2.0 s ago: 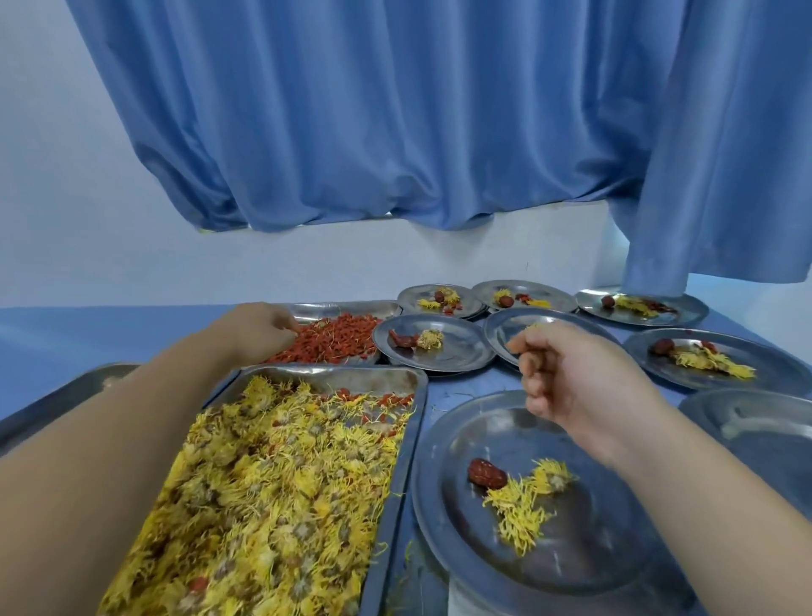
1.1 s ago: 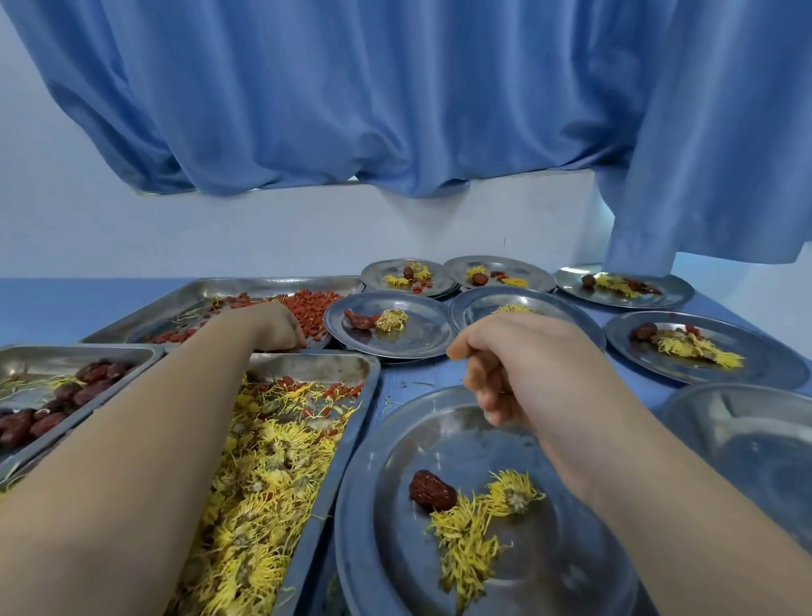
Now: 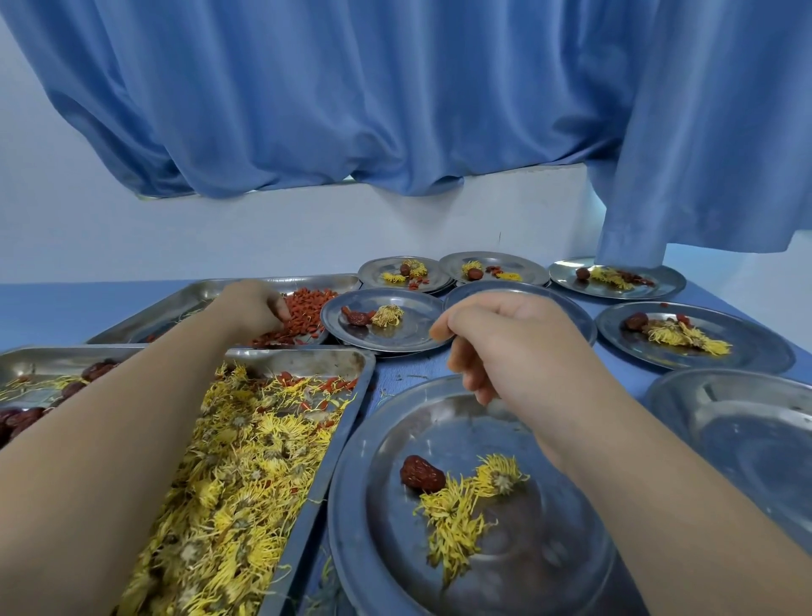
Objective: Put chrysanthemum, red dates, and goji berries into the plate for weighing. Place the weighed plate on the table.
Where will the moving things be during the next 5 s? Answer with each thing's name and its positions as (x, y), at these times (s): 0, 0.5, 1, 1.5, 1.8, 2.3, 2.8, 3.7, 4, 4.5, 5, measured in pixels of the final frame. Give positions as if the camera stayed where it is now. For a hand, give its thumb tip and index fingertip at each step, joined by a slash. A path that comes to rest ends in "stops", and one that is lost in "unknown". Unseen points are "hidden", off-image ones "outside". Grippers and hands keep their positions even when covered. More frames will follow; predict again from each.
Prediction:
pinch of red goji berries: (279, 318) (343, 318) (466, 418) (459, 436) stops
left hand: (276, 325)/(284, 325) (340, 314)/(347, 309) (480, 391)/(495, 379) (457, 371)/(474, 359) (459, 371)/(464, 353) (353, 292)/(351, 270) (292, 279)/(285, 295) (279, 287)/(279, 292) (259, 263)/(281, 282) (331, 310)/(355, 317) (370, 381)/(398, 373)
right hand: (453, 326)/(427, 338) (481, 291)/(457, 301) (525, 249)/(503, 255) (552, 229)/(531, 256) (610, 216)/(586, 260) (525, 283)/(520, 328) (482, 364)/(495, 401) (467, 370)/(473, 411) (472, 368)/(483, 405) (481, 404)/(455, 420) (635, 578)/(668, 601)

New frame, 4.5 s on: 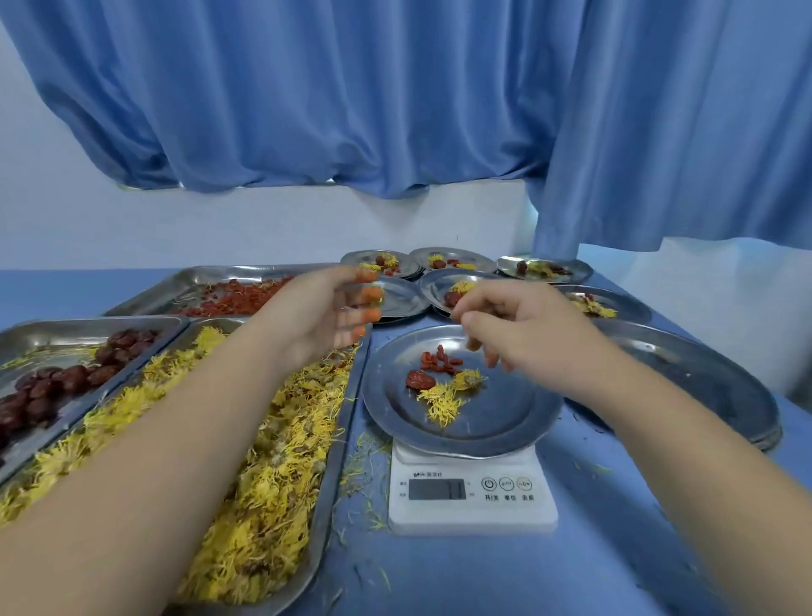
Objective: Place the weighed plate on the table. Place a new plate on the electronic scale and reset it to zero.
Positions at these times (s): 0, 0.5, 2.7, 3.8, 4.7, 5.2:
round steel plate: (462, 389) (462, 389) (585, 292) (595, 302) stops
round steel plate: (679, 377) (679, 377) (679, 377) (662, 369) (583, 339) (475, 402)
pinch of red goji berries: (440, 361) (440, 361) (569, 285) (579, 293) stops
left hand: (362, 273)/(377, 278) (406, 301)/(423, 295) (359, 335)/(410, 315) (402, 340)/(444, 332) (351, 335)/(388, 325) (312, 338)/(343, 324)
right hand: (465, 314)/(452, 323) (544, 408)/(560, 417) (622, 282)/(628, 281) (638, 416)/(625, 414) (630, 378)/(623, 389) (549, 460)/(540, 463)

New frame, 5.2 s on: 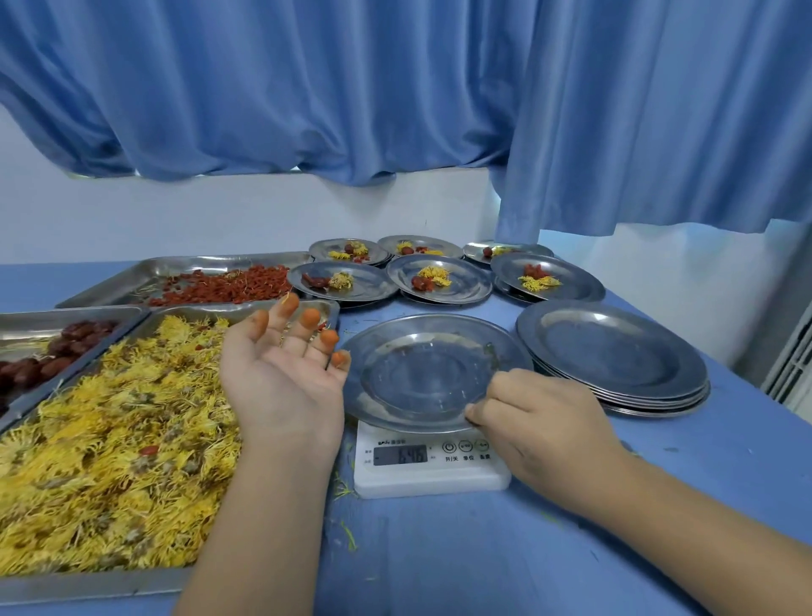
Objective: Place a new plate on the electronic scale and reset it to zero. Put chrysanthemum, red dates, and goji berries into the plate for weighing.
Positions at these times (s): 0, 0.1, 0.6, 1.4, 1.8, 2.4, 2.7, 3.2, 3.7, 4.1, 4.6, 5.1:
yellow chrysanthemum flower: hidden hidden hidden hidden hidden hidden hidden hidden hidden hidden (191, 300) (204, 329)
left hand: (272, 312)/(304, 299) (274, 313)/(307, 300) (317, 312)/(332, 309) (344, 321)/(358, 319) (344, 324)/(361, 325) (333, 314)/(353, 313) (359, 323)/(369, 318) (331, 309)/(344, 309) (160, 325)/(171, 330) (194, 352)/(236, 338) (210, 303)/(215, 300) (221, 296)/(232, 313)
right hand: (503, 421)/(493, 423) (502, 420)/(487, 418) (501, 416)/(507, 421) (495, 466)/(484, 446) (486, 486)/(487, 455) (485, 446)/(499, 461) (415, 415)/(441, 434) (430, 416)/(448, 440) (392, 419)/(412, 444) (409, 413)/(425, 437) (410, 413)/(427, 438) (424, 405)/(437, 432)

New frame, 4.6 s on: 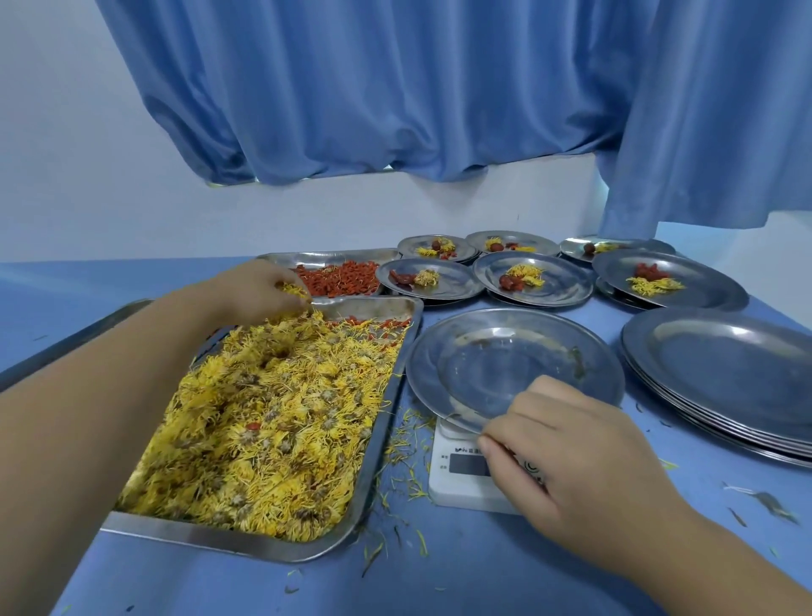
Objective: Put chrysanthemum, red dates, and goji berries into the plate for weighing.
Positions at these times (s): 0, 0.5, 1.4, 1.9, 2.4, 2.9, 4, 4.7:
yellow chrysanthemum flower: (292, 293) (301, 322) (503, 364) stops
dried red date: hidden hidden hidden hidden hidden (154, 374) (425, 334) (456, 383)
left hand: (307, 297)/(311, 295) (315, 292)/(324, 308) (527, 290)/(528, 319) (396, 309)/(410, 318) (122, 342)/(142, 344) (133, 382)/(169, 369) (420, 346)/(446, 330) (349, 283)/(360, 283)
right hand: (490, 426)/(508, 454) (505, 419)/(520, 450) (565, 377)/(574, 408) (466, 402)/(515, 452) (341, 434)/(373, 469) (344, 426)/(373, 463) (563, 307)/(528, 333) (457, 284)/(468, 313)

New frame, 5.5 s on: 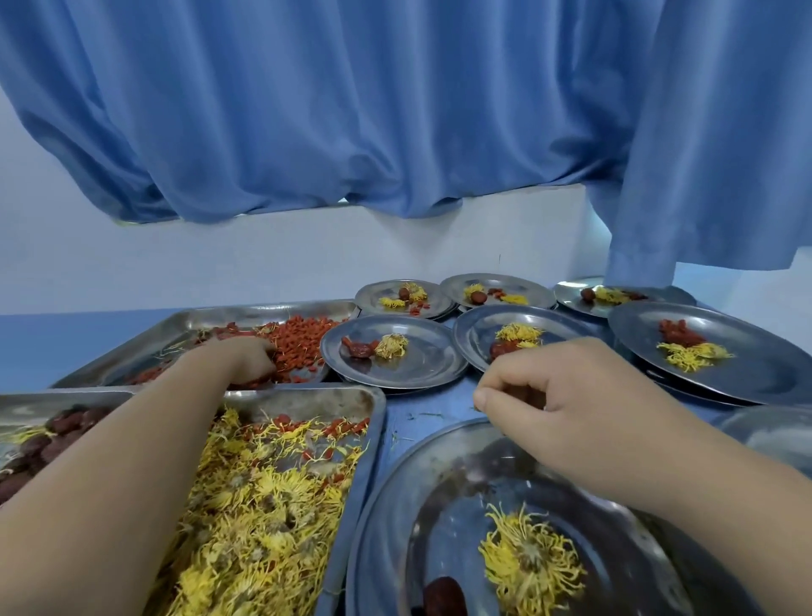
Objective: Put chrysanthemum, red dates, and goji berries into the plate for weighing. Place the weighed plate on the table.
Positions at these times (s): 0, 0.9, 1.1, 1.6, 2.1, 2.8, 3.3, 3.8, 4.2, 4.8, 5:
round steel plate: (546, 559) (546, 559) (546, 559) (546, 559) (546, 559) (546, 559) (546, 559) (546, 559) (546, 559) (546, 559) (557, 588)
pinch of red goji berries: hidden (265, 344) (267, 341) (367, 361) (473, 479) (468, 519) stops
left hand: (268, 364)/(277, 351) (262, 350)/(268, 346) (265, 342)/(273, 337) (362, 370)/(372, 354) (480, 470)/(496, 454) (437, 473)/(478, 464) (458, 478)/(473, 454) (446, 502)/(506, 482) (335, 516)/(374, 483) (314, 551)/(356, 542) (313, 545)/(356, 540)
right hand: (478, 389)/(494, 421) (474, 389)/(503, 434) (476, 391)/(515, 433) (490, 351)/(524, 401) (526, 310)/(548, 357) (586, 351)/(649, 429) (768, 461)/outside outside outside outside outside

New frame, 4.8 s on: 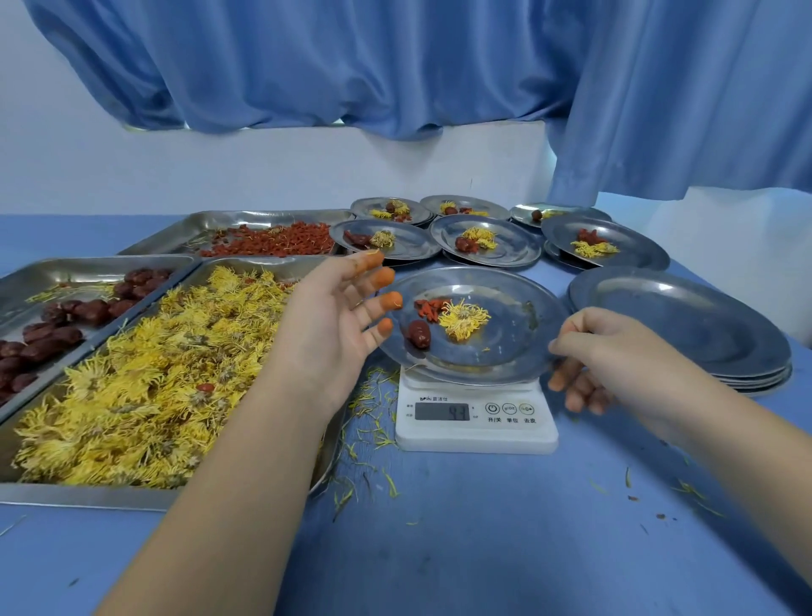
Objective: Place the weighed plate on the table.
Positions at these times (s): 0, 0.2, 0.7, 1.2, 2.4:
round steel plate: (472, 323) (474, 324) (476, 270) (491, 195) (474, 226)
yellow chrysanthemum flower: (463, 319) (463, 319) (471, 267) (486, 198) (477, 228)
dried red date: (419, 334) (419, 334) (425, 275) (450, 199) (445, 223)
pinch of red goji berries: (431, 309) (431, 309) (438, 257) (468, 191) (463, 222)
left hand: (367, 261)/(385, 258) (366, 261)/(385, 257) (330, 253)/(351, 244) (302, 248)/(336, 239) (297, 244)/(333, 236)
right hand: (551, 345)/(555, 348) (550, 352)/(549, 343) (548, 300)/(563, 288) (530, 218)/(528, 207) (492, 240)/(493, 236)

